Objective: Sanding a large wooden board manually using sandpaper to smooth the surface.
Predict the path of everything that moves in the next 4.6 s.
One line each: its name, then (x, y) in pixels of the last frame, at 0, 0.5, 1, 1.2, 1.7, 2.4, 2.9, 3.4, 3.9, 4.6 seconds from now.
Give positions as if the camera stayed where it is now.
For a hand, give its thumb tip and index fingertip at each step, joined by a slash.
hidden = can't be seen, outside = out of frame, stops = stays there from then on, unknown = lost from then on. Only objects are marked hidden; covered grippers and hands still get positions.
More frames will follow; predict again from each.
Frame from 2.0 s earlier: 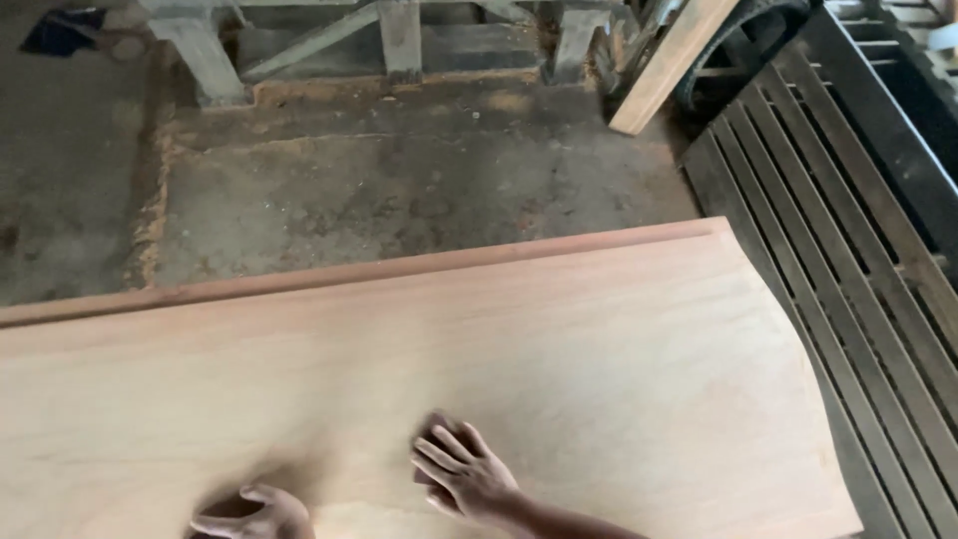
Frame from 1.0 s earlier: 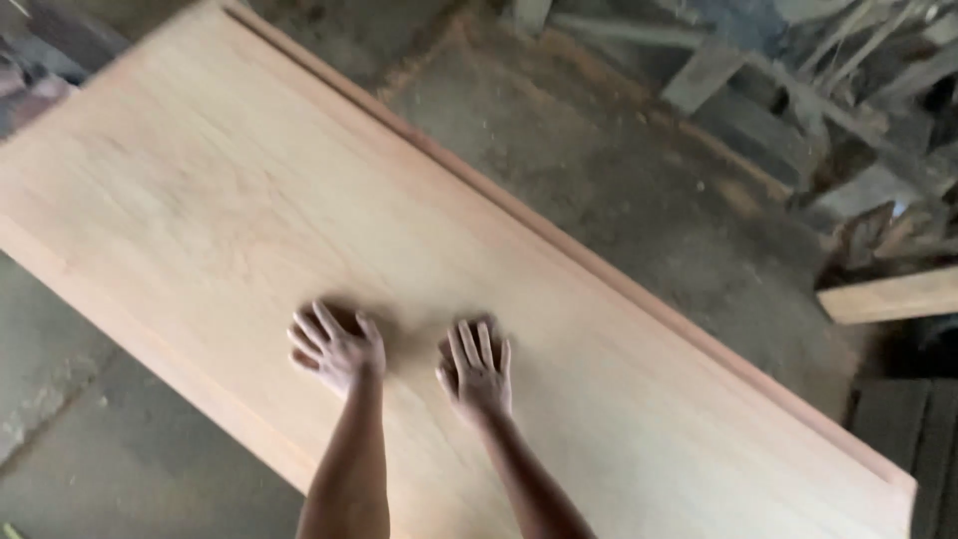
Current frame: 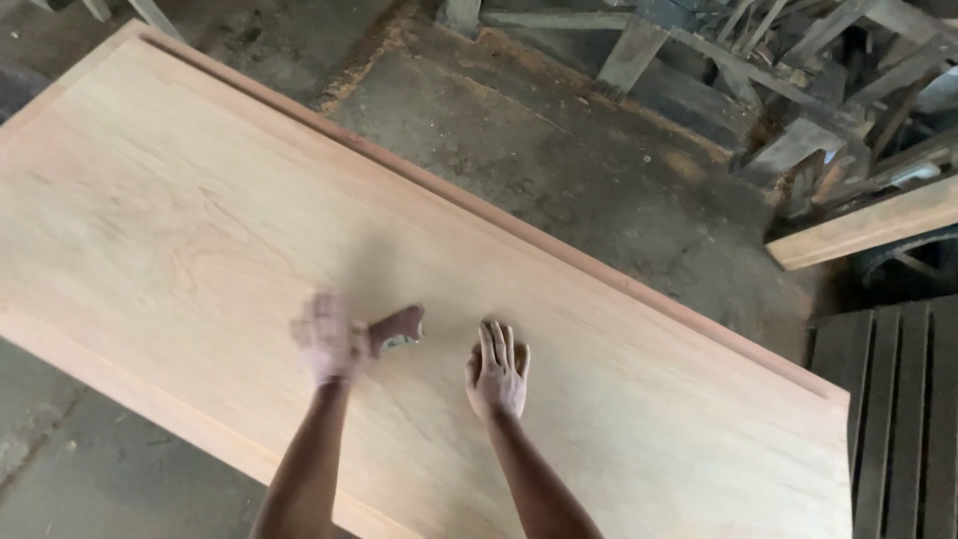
reddish-brown sandpaper piece: (394, 329) (304, 291) (308, 290) (348, 296) (391, 334) (388, 336) (424, 370) (357, 290) (339, 281) (281, 304)
left hand: (354, 337)/(335, 291) (378, 297)/(323, 282) (340, 302)/(290, 284) (383, 310)/(328, 293) (233, 360)/(186, 392) (237, 360)/(190, 388) (237, 361)/(190, 387) (238, 358)/(191, 383) (247, 360)/(202, 382) (241, 359)/(194, 383)
right hand: (474, 359)/(481, 325) (481, 368)/(486, 332) (478, 365)/(482, 332) (477, 363)/(481, 330) (455, 351)/(465, 317) (373, 359)/(378, 317) (411, 394)/(419, 355) (334, 316)/(353, 269) (323, 308)/(338, 267) (267, 327)/(277, 288)

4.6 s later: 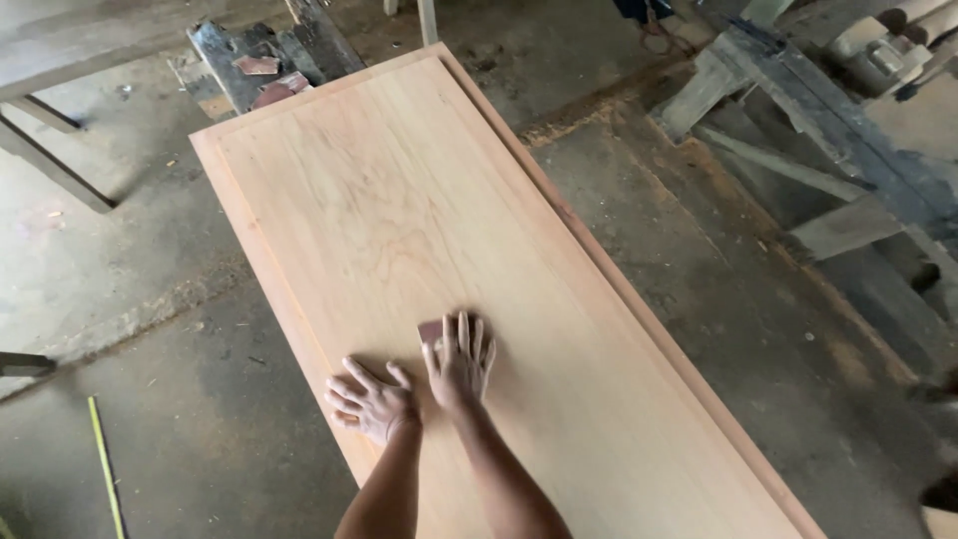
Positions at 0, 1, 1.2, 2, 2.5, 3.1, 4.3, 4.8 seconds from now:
reddish-brown sandpaper piece: (448, 334) (400, 271) (373, 225) (434, 345) (451, 259) (451, 313) (388, 189) (407, 217)
left hand: (391, 363)/(345, 362) (450, 305)/(408, 275) (419, 248)/(376, 224) (496, 395)/(446, 333) (529, 202)/(490, 211) (495, 346)/(473, 297) (438, 214)/(395, 187) (449, 241)/(425, 206)
right hand: (425, 346)/(449, 316) (603, 389)/(634, 383) (606, 392)/(637, 386) (619, 376)/(633, 371) (614, 373)/(633, 368) (615, 378)/(637, 373) (606, 388)/(636, 381) (610, 388)/(638, 380)

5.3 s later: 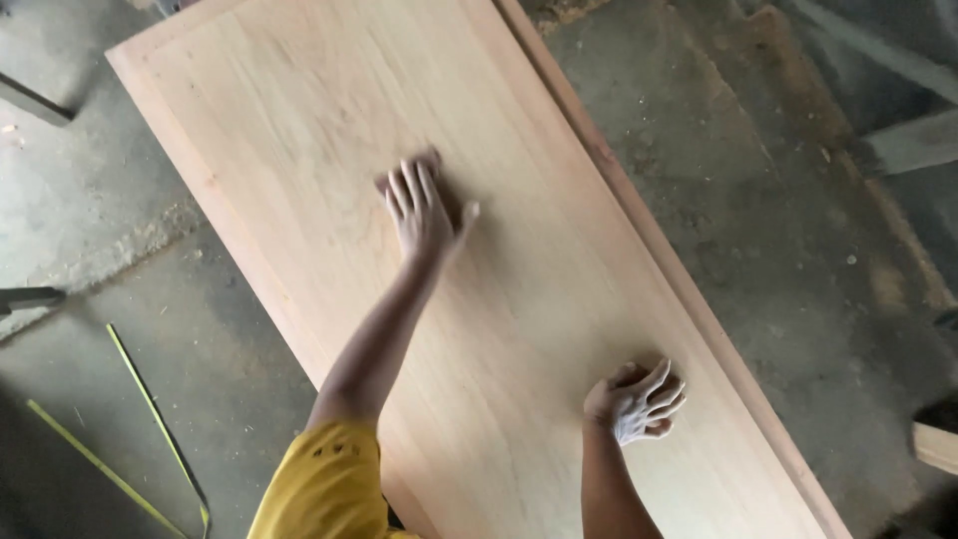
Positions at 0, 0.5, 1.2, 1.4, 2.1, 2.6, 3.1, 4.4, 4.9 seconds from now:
reddish-brown sandpaper piece: (409, 174) (485, 295) (493, 136) (593, 238) (622, 254) (537, 308) (569, 315) (466, 264) (504, 283)
left hand: (477, 203)/(419, 164) (503, 336)/(501, 296) (528, 168)/(499, 127) (601, 272)/(612, 226) (611, 306)/(643, 266) (527, 370)/(554, 313) (580, 339)/(599, 306) (478, 310)/(487, 254) (519, 326)/(530, 289)

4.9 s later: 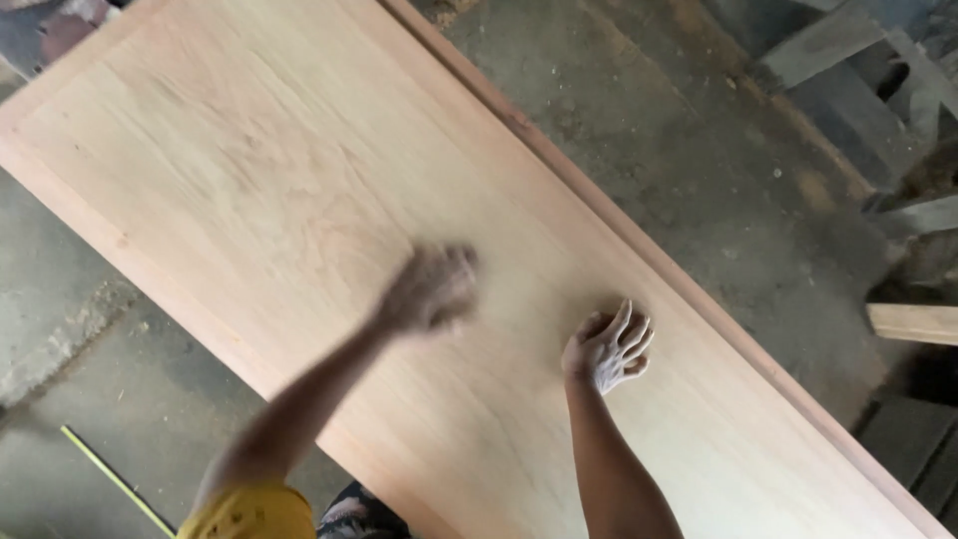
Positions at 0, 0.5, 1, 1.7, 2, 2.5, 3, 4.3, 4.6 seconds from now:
reddish-brown sandpaper piece: (449, 266) (453, 295) (449, 270) (440, 293) (294, 210) (319, 168) (337, 169) (397, 345) (285, 230)
left hand: (474, 305)/(477, 267) (466, 352)/(476, 302) (473, 306)/(469, 269) (470, 347)/(464, 291) (360, 231)/(297, 196) (373, 198)/(328, 159) (376, 205)/(352, 160) (418, 412)/(416, 347) (347, 269)/(303, 217)

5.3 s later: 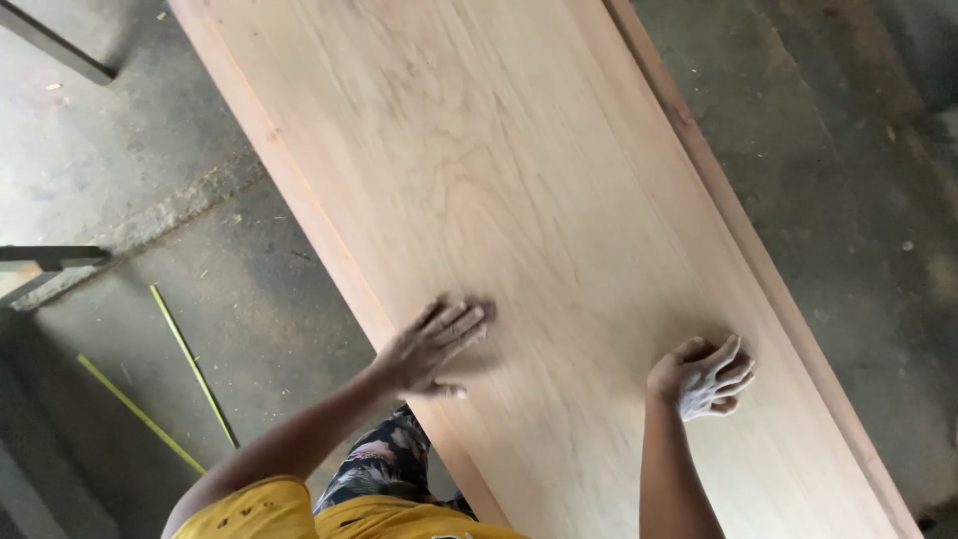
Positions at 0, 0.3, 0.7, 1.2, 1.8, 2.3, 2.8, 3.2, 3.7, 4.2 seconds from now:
reddish-brown sandpaper piece: (467, 317) (432, 177) (530, 271) (450, 147) (452, 72) (459, 246) (436, 245) (364, 160) (355, 192) (339, 152)
left hand: (469, 398)/(487, 327) (485, 231)/(449, 162) (515, 253)/(485, 203) (336, 156)/(287, 150) (342, 154)/(284, 148) (338, 156)/(281, 152) (273, 187)/(288, 197) (275, 184)/(289, 186) (260, 175)/(294, 179) (401, 163)/(363, 123)
right hand: (702, 342)/(736, 338) (701, 345)/(737, 341) (682, 335)/(727, 327) (426, 168)/(434, 123) (415, 81)/(438, 40) (428, 264)/(449, 224) (407, 271)/(414, 227) (329, 179)/(345, 135) (326, 196)/(341, 158) (451, 129)/(465, 97)

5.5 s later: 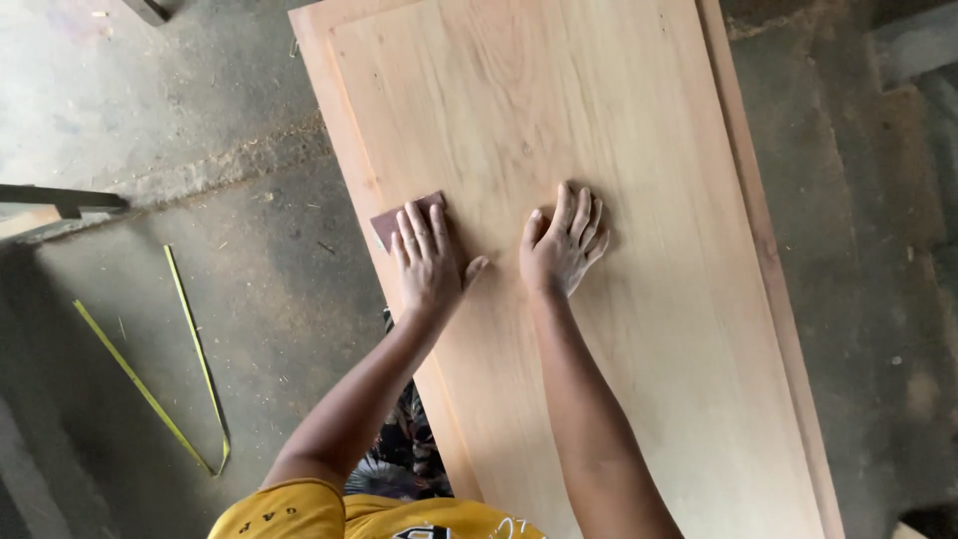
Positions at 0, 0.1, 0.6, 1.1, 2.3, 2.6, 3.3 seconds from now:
reddish-brown sandpaper piece: (410, 223) (404, 196) (397, 146) (374, 79) (436, 139) (418, 40) (477, 96)
left hand: (486, 259)/(433, 209) (482, 247)/(429, 180) (471, 199)/(422, 138) (435, 128)/(388, 69) (472, 184)/(441, 125) (462, 82)/(420, 26) (512, 153)/(480, 85)

